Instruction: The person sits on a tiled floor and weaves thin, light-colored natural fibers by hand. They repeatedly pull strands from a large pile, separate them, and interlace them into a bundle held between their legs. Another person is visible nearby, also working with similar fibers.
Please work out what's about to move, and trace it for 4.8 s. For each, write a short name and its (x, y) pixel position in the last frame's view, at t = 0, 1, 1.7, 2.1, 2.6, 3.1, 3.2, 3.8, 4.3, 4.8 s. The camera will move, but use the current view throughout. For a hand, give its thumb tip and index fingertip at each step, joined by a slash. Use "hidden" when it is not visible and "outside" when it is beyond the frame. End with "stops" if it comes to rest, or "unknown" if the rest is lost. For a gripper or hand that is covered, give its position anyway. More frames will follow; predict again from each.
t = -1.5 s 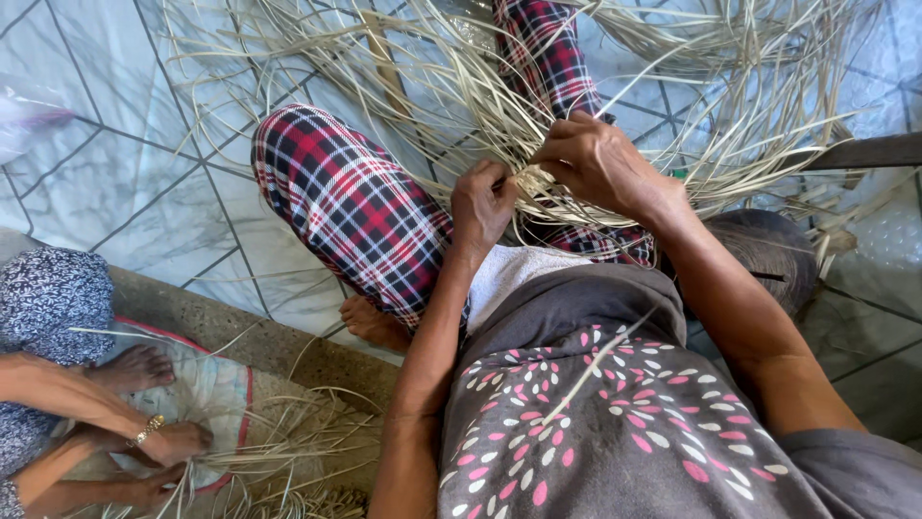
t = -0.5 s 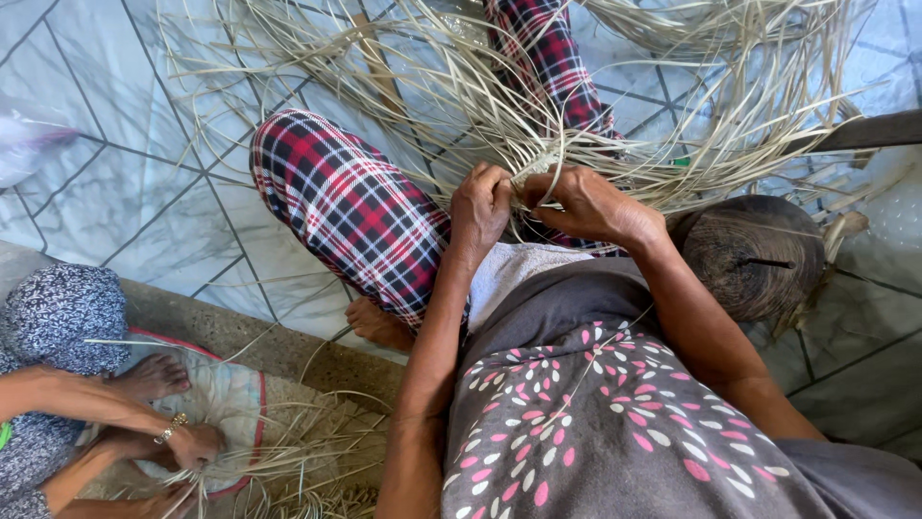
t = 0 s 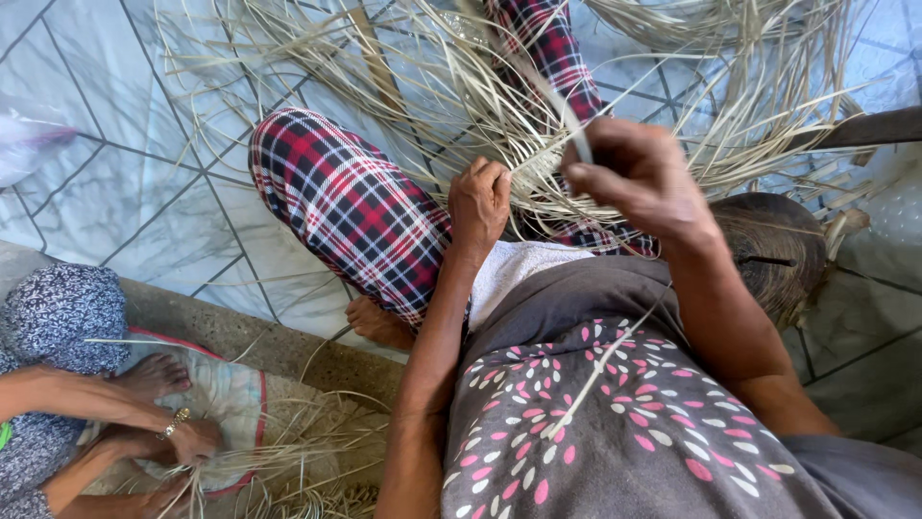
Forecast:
left hand: (506, 172)/(506, 180) (521, 180)/(513, 185) stops
right hand: (560, 185)/(567, 184) (511, 188)/(504, 156) (540, 192)/(553, 194) (539, 218)/(534, 206) (530, 195)/(541, 184) (509, 160)/(523, 173) (501, 166)/(500, 161) (508, 165)/(513, 152) (529, 186)/(547, 188) (545, 217)/(537, 204)

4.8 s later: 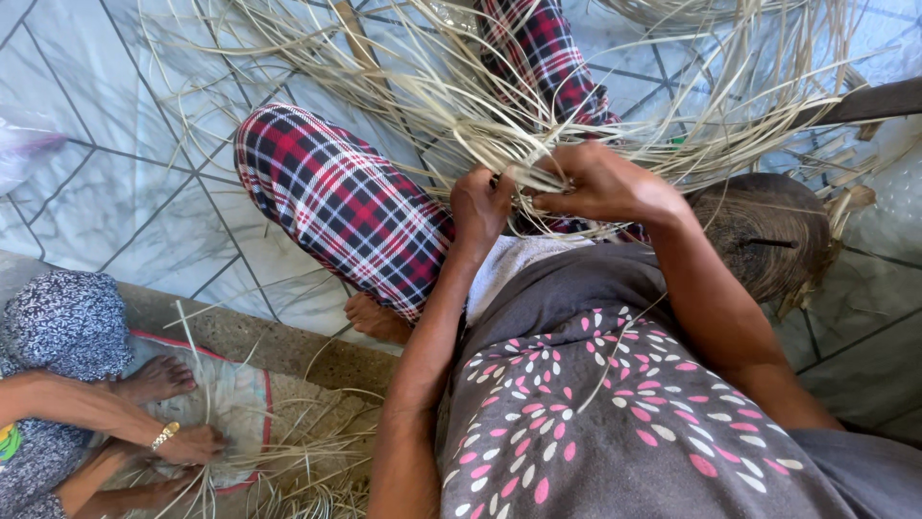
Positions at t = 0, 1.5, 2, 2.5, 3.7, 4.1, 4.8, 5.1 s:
left hand: (511, 170)/(508, 171) (522, 176)/(516, 185) (517, 175)/(514, 183) (514, 168)/(512, 167) (524, 174)/(516, 187) (525, 171)/(516, 175) (512, 154)/(510, 143) (527, 170)/(526, 166)
right hand: (538, 209)/(530, 195) (517, 163)/(525, 159) (541, 200)/(550, 200) (545, 186)/(562, 179) (509, 148)/(539, 142) (522, 163)/(530, 168) (548, 155)/(558, 156) (552, 160)/(562, 160)

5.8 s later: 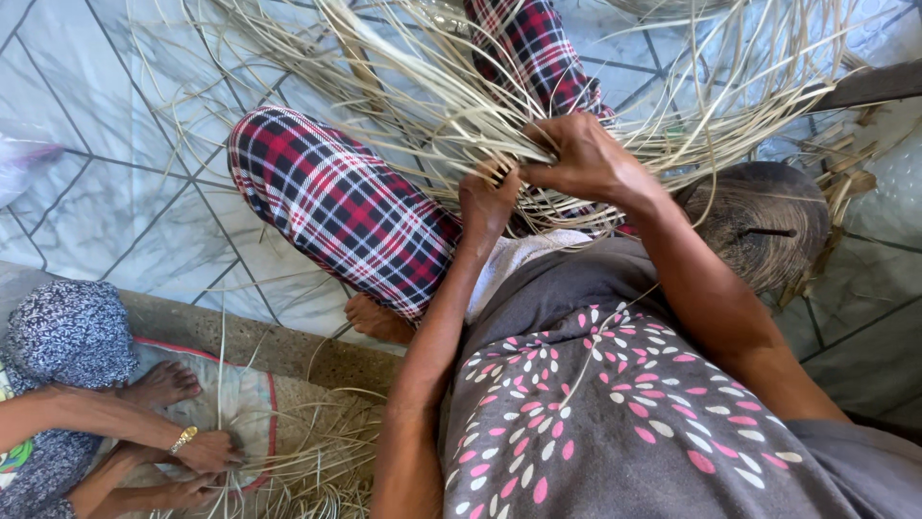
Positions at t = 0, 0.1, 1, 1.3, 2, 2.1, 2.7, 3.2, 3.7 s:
left hand: (520, 171)/(517, 173) (520, 171)/(513, 173) (520, 171)/(515, 176) (523, 166)/(515, 173) (517, 171)/(506, 158) (519, 175)/(511, 170) (514, 174)/(505, 174) (515, 167)/(515, 173) (523, 176)/(517, 183)
right hand: (520, 176)/(531, 171) (531, 190)/(542, 184) (529, 186)/(548, 191) (514, 158)/(524, 168) (513, 174)/(522, 161) (513, 184)/(519, 168) (537, 225)/(526, 190) (539, 187)/(560, 190) (512, 176)/(536, 170)

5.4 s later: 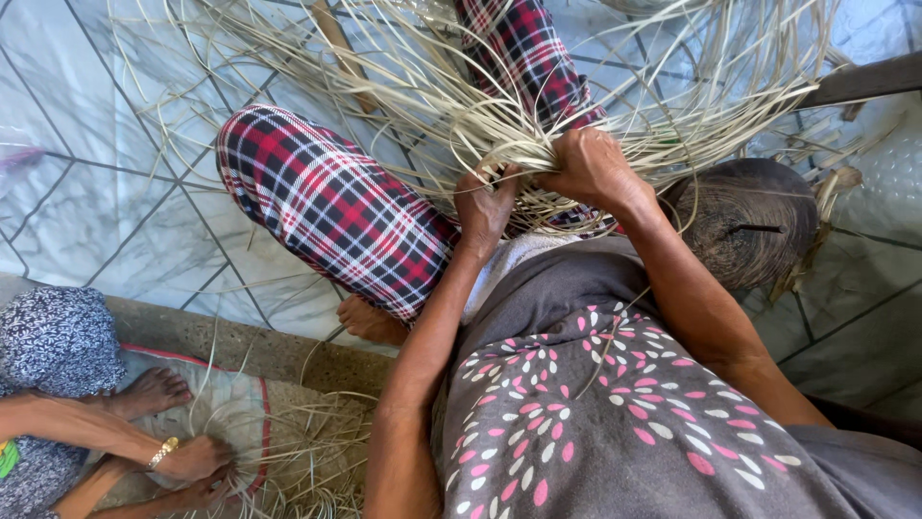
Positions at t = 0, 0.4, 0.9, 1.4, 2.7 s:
partly woven bundle of pale fibers: (527, 159) (520, 159) (518, 151) (534, 126) (515, 137)
left hand: (514, 163)/(512, 164) (526, 168)/(519, 172) (511, 156)/(500, 144) (540, 115)/(534, 108) outside
right hand: (538, 180)/(562, 178) (516, 157)/(528, 147) (522, 222)/(532, 179) (519, 209)/(533, 142) (687, 124)/(681, 127)

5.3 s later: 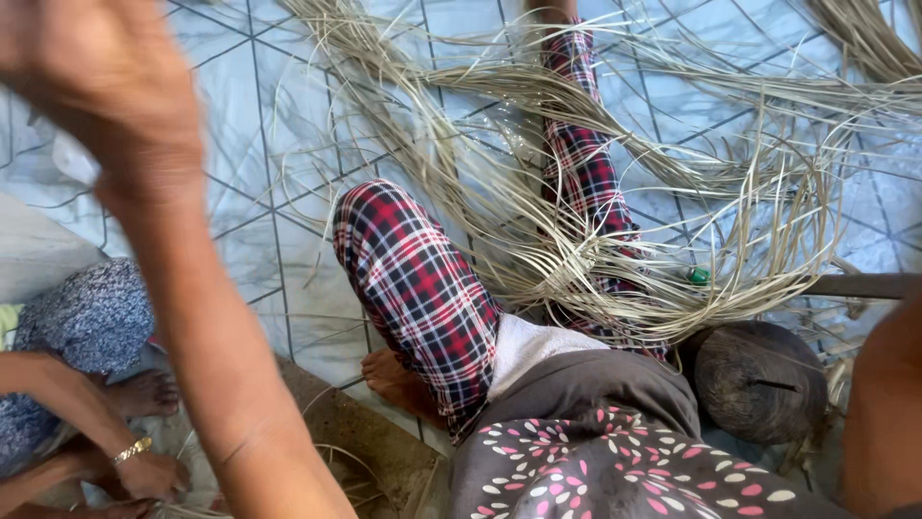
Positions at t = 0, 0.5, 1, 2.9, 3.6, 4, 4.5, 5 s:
single pale fiber strand: hidden hidden (476, 456) (780, 183) (577, 262) (565, 269) hidden hidden

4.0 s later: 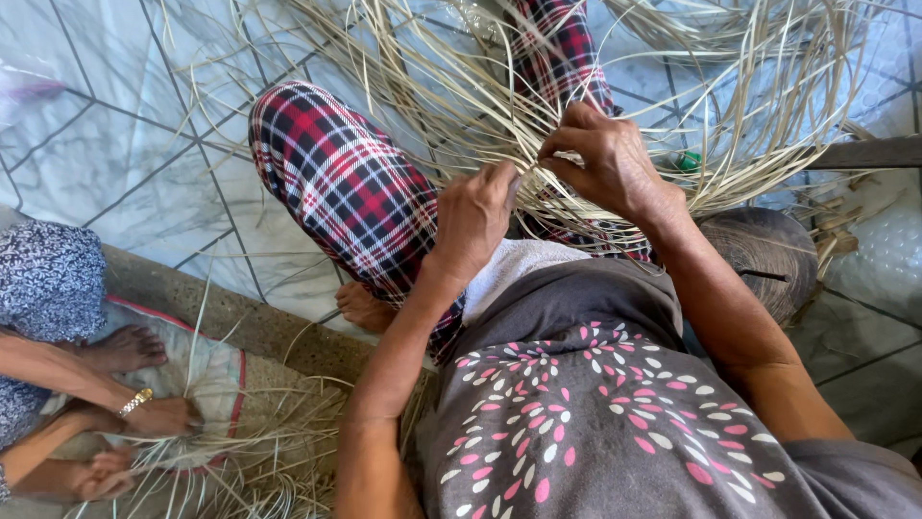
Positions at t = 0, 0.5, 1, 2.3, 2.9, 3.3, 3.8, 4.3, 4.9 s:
right hand: (545, 160)/(546, 157) (529, 165)/(533, 164) (545, 155)/(546, 156) (540, 172)/(531, 170) (507, 176)/(503, 168) (534, 215)/(533, 212) (536, 208)/(533, 199) (534, 188)/(538, 185) (538, 184)/(543, 181)

